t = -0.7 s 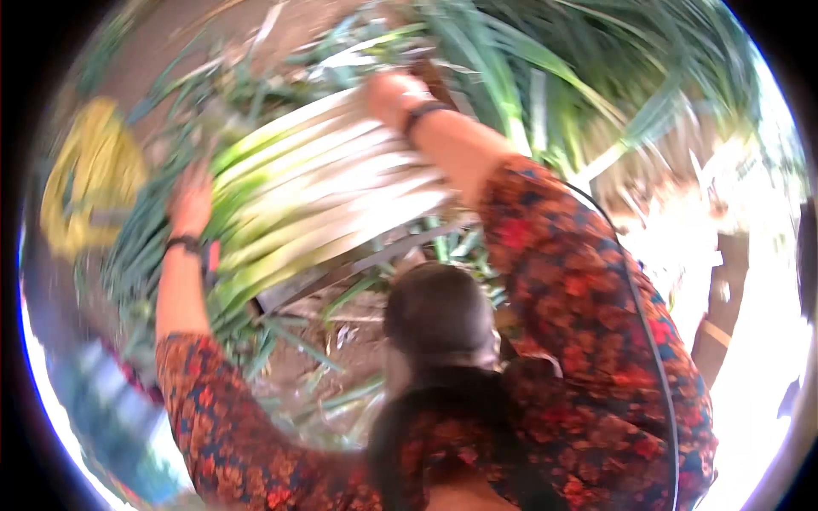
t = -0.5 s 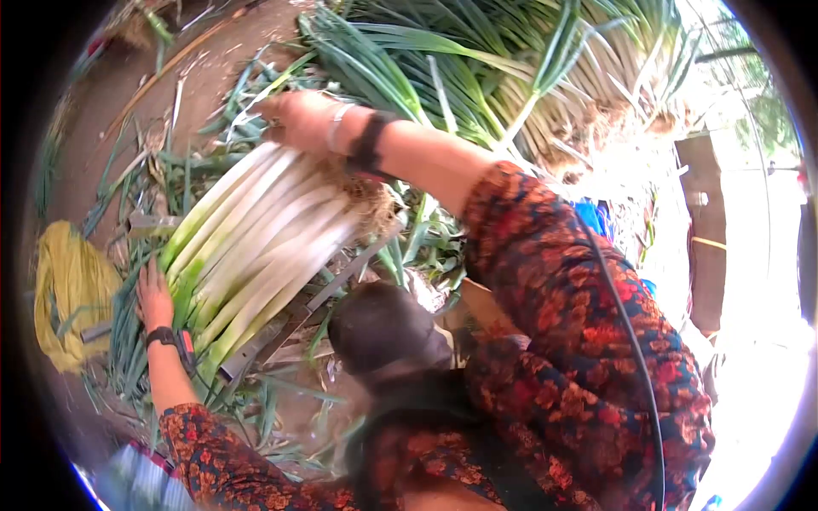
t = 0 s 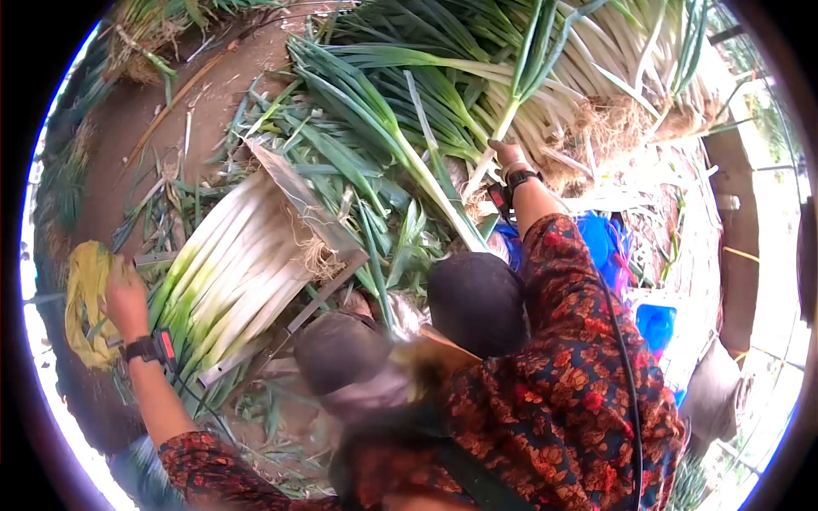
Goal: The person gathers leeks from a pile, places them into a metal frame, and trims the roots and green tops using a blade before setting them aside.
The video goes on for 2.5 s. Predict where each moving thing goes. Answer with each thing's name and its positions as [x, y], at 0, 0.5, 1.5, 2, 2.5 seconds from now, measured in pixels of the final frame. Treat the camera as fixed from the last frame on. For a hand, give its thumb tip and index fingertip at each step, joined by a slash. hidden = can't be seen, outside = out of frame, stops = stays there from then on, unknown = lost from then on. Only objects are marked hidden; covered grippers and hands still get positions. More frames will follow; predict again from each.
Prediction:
leek with fanned green leaves: [511, 111] [386, 102] [180, 262] [192, 251] [192, 251]
slender leek with green leaves: hidden hidden hidden [483, 161] [423, 148]
left hand: [129, 269]/[119, 256] [387, 134]/[419, 108] [177, 294]/[171, 289] [172, 285]/[166, 282] [394, 158]/[395, 145]
right hand: [484, 140]/[499, 138] [440, 153]/[439, 118] [252, 197]/[249, 187] [463, 218]/[470, 211] [482, 207]/[489, 204]

